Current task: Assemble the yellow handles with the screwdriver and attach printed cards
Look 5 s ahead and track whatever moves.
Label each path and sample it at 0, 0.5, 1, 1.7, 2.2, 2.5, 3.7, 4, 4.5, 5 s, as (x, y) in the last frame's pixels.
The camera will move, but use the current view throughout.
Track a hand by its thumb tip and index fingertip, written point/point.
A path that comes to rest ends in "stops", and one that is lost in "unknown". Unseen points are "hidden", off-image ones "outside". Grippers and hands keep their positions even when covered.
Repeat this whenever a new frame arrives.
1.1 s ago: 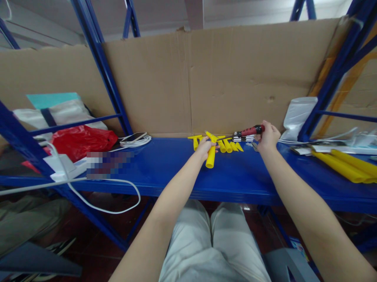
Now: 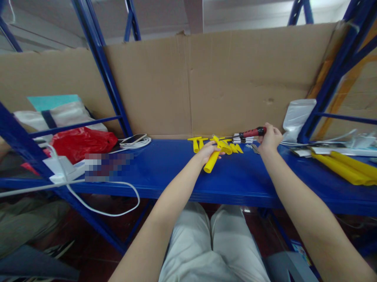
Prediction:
red and black screwdriver: (249, 133) (245, 132) (238, 132) (238, 130) (238, 131) (238, 130) (238, 133) (238, 131) (239, 133) (238, 130)
left hand: (221, 150)/(220, 140) (219, 150)/(218, 139) (214, 149)/(211, 139) stops
right hand: (267, 119)/(265, 126) (264, 117)/(261, 122) (250, 122)/(251, 123) (254, 118)/(256, 128) (256, 118)/(253, 127) (255, 118)/(255, 127) (255, 118)/(253, 129) stops

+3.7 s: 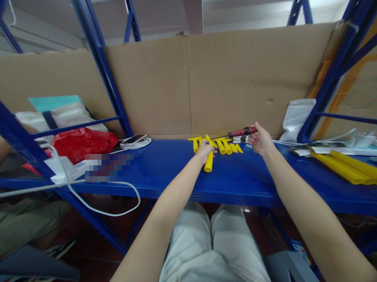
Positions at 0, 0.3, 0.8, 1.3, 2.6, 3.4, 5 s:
right hand: (255, 118)/(253, 129) (253, 119)/(253, 128) (254, 119)/(253, 130) (252, 120)/(255, 129) (254, 119)/(253, 129) (252, 121)/(255, 131) (254, 123)/(260, 133)

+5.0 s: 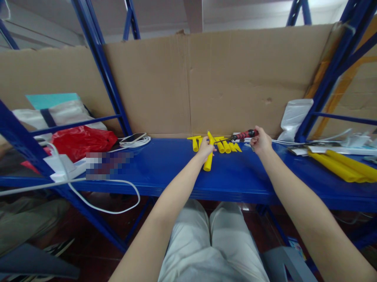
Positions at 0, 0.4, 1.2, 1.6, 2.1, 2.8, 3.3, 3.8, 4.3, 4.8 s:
yellow T-shaped handle: (210, 153) (209, 152) (213, 153) (218, 152) (228, 154) (233, 158) (231, 151) (225, 152) stops
red and black screwdriver: (242, 136) (236, 142) (221, 155) stops
left hand: (214, 147)/(211, 136) (213, 146)/(209, 136) (216, 147)/(213, 135) (223, 148)/(219, 135) (228, 153)/(230, 146) (232, 156)/(236, 153) (231, 150)/(230, 146) (225, 147)/(228, 149) (226, 147)/(228, 149) (229, 148)/(230, 150)
right hand: (253, 123)/(258, 133) (245, 130)/(251, 135) (230, 147)/(234, 150) (234, 140)/(233, 141) (238, 138)/(239, 140) (235, 141)/(234, 142) (237, 137)/(234, 138) (246, 137)/(244, 132) (243, 137)/(245, 132) (246, 137)/(248, 136)

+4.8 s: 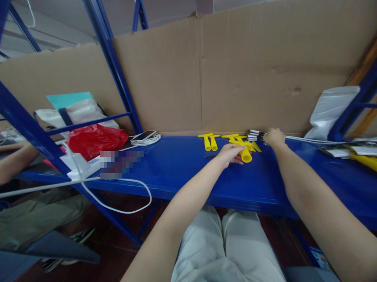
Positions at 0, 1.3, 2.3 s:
yellow T-shaped handle: (244, 153) (243, 150) (225, 140)
black and white printed card: (259, 132) (261, 121) (250, 138)
left hand: (246, 147)/(247, 150) (244, 144)/(243, 145) (225, 135)/(225, 134)
right hand: (265, 134)/(267, 133) (262, 127)/(272, 121) (254, 141)/(255, 140)

